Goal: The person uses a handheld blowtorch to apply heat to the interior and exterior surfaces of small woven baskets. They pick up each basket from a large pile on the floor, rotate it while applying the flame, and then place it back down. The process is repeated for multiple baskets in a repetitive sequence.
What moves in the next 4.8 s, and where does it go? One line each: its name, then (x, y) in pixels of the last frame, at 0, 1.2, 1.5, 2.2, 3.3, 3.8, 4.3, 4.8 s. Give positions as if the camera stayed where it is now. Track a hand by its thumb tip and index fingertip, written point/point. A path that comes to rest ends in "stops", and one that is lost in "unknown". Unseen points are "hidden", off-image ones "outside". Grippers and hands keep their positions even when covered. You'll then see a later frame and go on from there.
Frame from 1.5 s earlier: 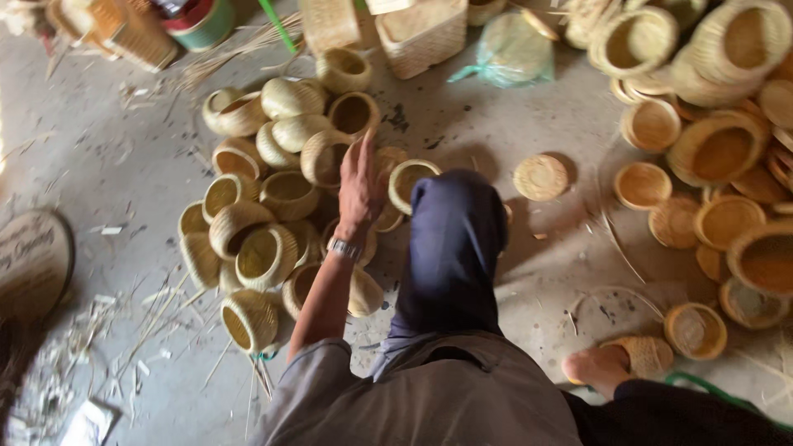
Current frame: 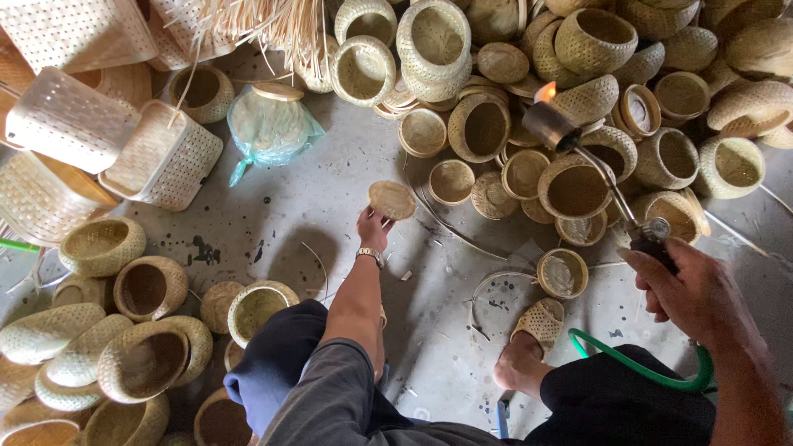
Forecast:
handheld gas blowtorch: (634, 225) (551, 269) (547, 283) (578, 271) (563, 211) (547, 268) (652, 224) (733, 246)
round woven lid: (392, 199) (409, 166) (408, 168) (431, 194) (482, 243) (367, 157) (202, 279) (202, 279)
left hand: (381, 201)/(378, 195) (371, 179)/(379, 160) (366, 182)/(377, 163) (449, 245)/(457, 235) (432, 228)/(443, 216) (338, 206)/(339, 199) (287, 241)/(290, 240) (465, 198)/(469, 183)
right hand: (630, 256)/(646, 279) (555, 299)/(569, 310) (563, 313)/(572, 324) (589, 308)/(593, 318) (559, 261)/(564, 255) (563, 301)/(568, 298) (652, 262)/(656, 287) (723, 274)/(715, 301)

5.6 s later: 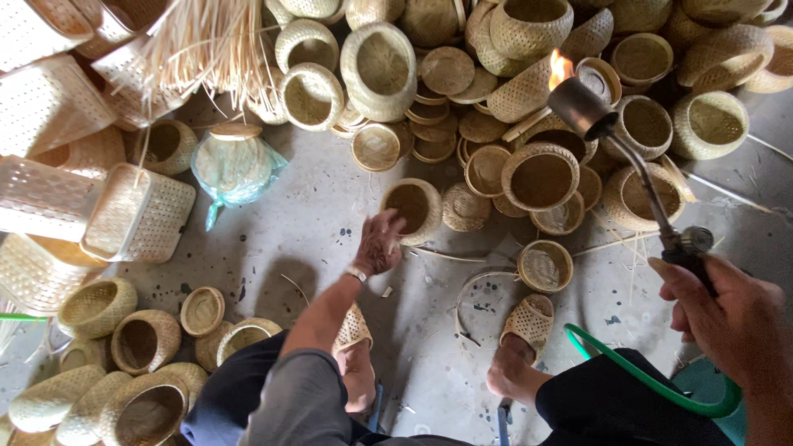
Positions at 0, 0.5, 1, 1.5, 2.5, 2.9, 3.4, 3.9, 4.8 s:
handheld gas blowtorch: (667, 229) (607, 228) (528, 261) (534, 272) (539, 284) (499, 271) (479, 284) (513, 290) (545, 290)
round woven basket: (410, 211) (428, 214) (411, 217) (377, 240) (345, 214) (383, 241) (387, 241) (348, 254) (320, 237)
left hand: (397, 244)/(396, 224) (422, 226)/(422, 226) (405, 224)/(398, 204) (370, 231)/(356, 203) (328, 217)/(324, 192) (371, 237)/(353, 201) (357, 238)/(349, 205) (356, 241)/(323, 200) (277, 227)/(298, 194)
right hand: (667, 273)/(668, 282) (606, 267)/(626, 288) (534, 299)/(552, 295) (544, 316)/(546, 304) (557, 321)/(575, 343) (505, 314)/(522, 295) (495, 325)/(502, 325) (532, 330)/(537, 330) (562, 318)/(583, 350)

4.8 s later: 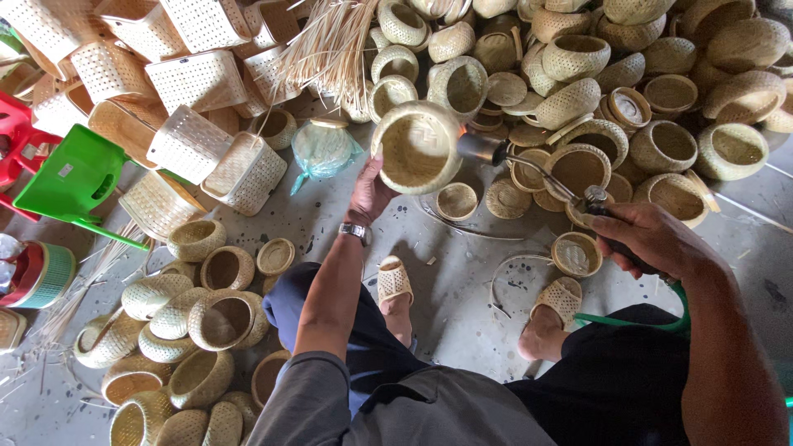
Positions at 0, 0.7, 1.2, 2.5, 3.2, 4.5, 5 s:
handheld gas blowtorch: (576, 199) (590, 164) (583, 152) (542, 202) (585, 204) (584, 202) (568, 190)
round woven basket: (416, 147) (451, 161) (518, 185) (406, 134) (409, 127) (432, 153) (413, 150)
left hand: (377, 156)/(391, 142) (435, 191)/(447, 198) (495, 217)/(506, 210) (370, 146)/(378, 134) (358, 125)/(381, 108) (404, 137)/(410, 123) (368, 126)/(382, 123)
right hand: (588, 219)/(603, 248) (571, 205)/(585, 210) (542, 193)/(568, 187) (559, 223)/(562, 239) (605, 218)/(612, 251) (600, 211)/(609, 241) (585, 212)/(584, 221)

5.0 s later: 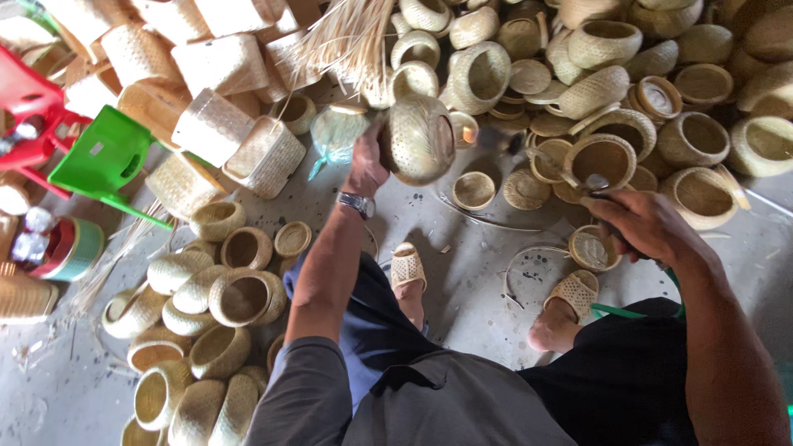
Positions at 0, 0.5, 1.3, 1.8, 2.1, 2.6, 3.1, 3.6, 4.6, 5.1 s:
handheld gas blowtorch: (577, 183) (621, 160) (691, 159) (754, 154) outside outside (775, 166) (746, 157) (526, 177) (526, 160)
round woven basket: (419, 140) (205, 272) (198, 436) (210, 394) stops
round woven basket: (600, 164) (600, 164) (600, 164) (600, 164) (600, 164) (600, 164) (593, 171) (532, 232) (445, 106) (395, 95)
left hand: (379, 118)/(393, 116) (250, 268)/(240, 259) (252, 392)/(239, 386) (311, 247)/(290, 229) (486, 172)/(484, 145) (578, 170)/(550, 146) (569, 179)/(557, 171) (510, 245)/(508, 246) (442, 151)/(415, 112) (402, 133)/(373, 97)
right hand: (594, 206)/(594, 216) (628, 189)/(635, 210) (685, 181)/(688, 195) (736, 175)/(736, 204) (759, 188)/(769, 204) (756, 198)/(765, 209) (738, 195)/(747, 207) (713, 190)/(726, 209) (538, 212)/(554, 208) (529, 199)/(551, 197)

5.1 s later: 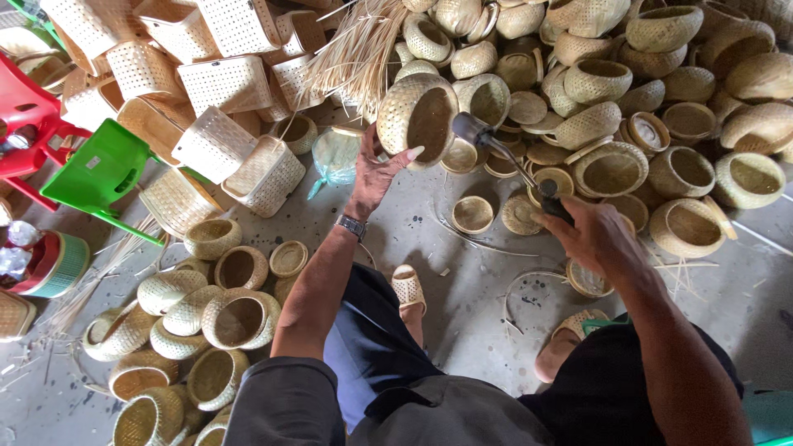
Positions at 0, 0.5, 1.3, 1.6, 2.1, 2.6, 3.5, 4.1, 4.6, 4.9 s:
handheld gas blowtorch: (535, 186) (543, 188) (579, 151) (574, 147) (546, 154) (529, 197) (519, 200) (528, 199) (533, 192) (566, 196)
round woven basket: (418, 120) (423, 136) (463, 131) (511, 156) (505, 217) (442, 139) (425, 114) (405, 119) (414, 142) (408, 166)
left hand: (415, 154)/(387, 118) (406, 144)/(401, 131) (435, 160)/(432, 135) (470, 193)/(464, 155) (478, 193)/(482, 166) (414, 148)/(408, 131) (431, 157)/(383, 112) (381, 131)/(371, 129) (382, 137)/(378, 131) (382, 145)/(378, 135)
right hand: (539, 223)/(557, 221) (545, 221)/(556, 217) (549, 178)/(557, 196) (541, 171)/(549, 178) (533, 197)/(558, 190) (545, 218)/(549, 228) (534, 222)/(546, 236) (543, 225)/(556, 243) (549, 216)/(558, 241) (579, 220)/(585, 245)

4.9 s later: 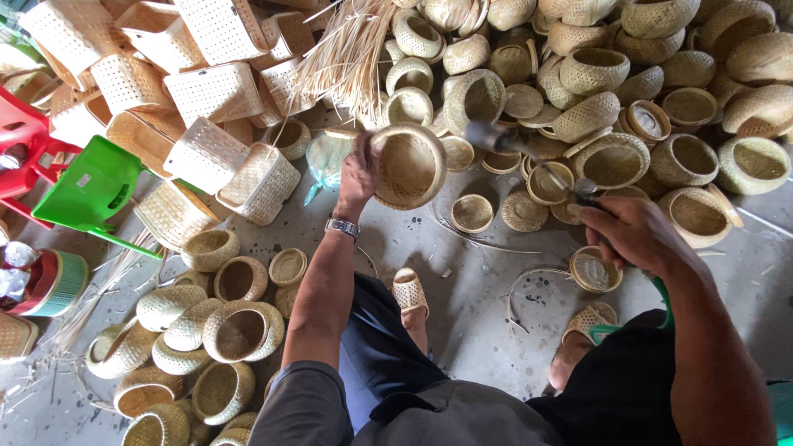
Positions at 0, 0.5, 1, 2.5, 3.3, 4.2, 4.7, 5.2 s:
handheld gas blowtorch: (567, 187) (594, 178) (571, 157) (533, 205) (557, 199) (568, 191) (563, 188) (570, 190)
round woven basket: (404, 166) (449, 211) (518, 179) (398, 128) (406, 153) (405, 137) (418, 148) (405, 134)
left hand: (378, 145)/(373, 135) (426, 186)/(427, 173) (468, 200)/(488, 189) (366, 139)/(380, 146) (362, 135)/(377, 140) (359, 136)/(382, 130) (380, 136)/(391, 141) (356, 137)/(379, 129)
right hand: (583, 212)/(590, 236) (591, 198)/(600, 224) (553, 189)/(563, 195) (547, 225)/(569, 253) (574, 218)/(586, 245) (580, 211)/(594, 243) (572, 212)/(578, 235) (588, 207)/(593, 235)

